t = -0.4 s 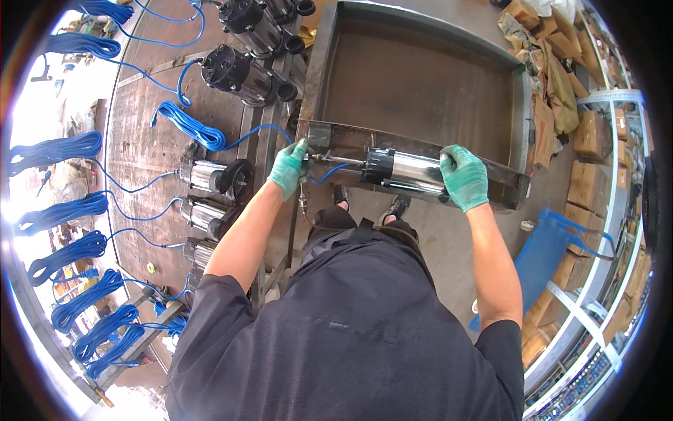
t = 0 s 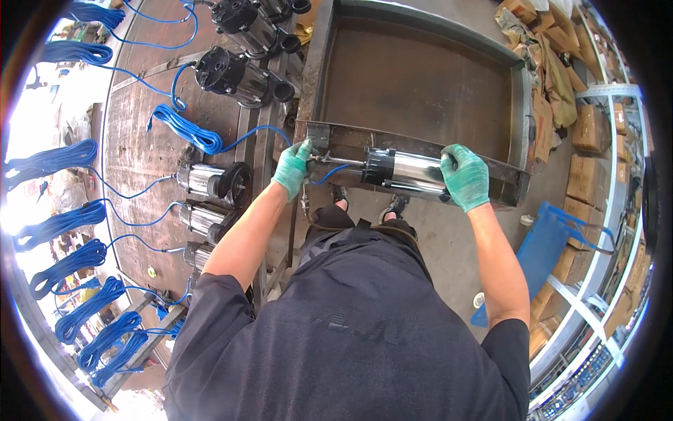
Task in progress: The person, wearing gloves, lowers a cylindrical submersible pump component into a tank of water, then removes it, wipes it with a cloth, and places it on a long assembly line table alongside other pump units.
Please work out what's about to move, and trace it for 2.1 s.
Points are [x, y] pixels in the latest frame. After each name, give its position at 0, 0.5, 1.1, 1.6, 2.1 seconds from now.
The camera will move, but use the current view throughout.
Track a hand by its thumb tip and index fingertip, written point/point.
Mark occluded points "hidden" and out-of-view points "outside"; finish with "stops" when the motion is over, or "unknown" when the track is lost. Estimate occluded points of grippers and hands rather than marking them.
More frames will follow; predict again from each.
slim metal rod tool: [334, 160] [335, 160] [455, 185] [518, 190] [528, 202]
left hand: [309, 138]/[316, 150] [311, 140]/[318, 150] [429, 133]/[430, 124] [307, 184]/[308, 182] [321, 194]/[309, 179]
right hand: [445, 155]/[448, 153] [441, 153]/[447, 155] [430, 203]/[432, 183] [510, 206]/[514, 205] [467, 184]/[476, 166]

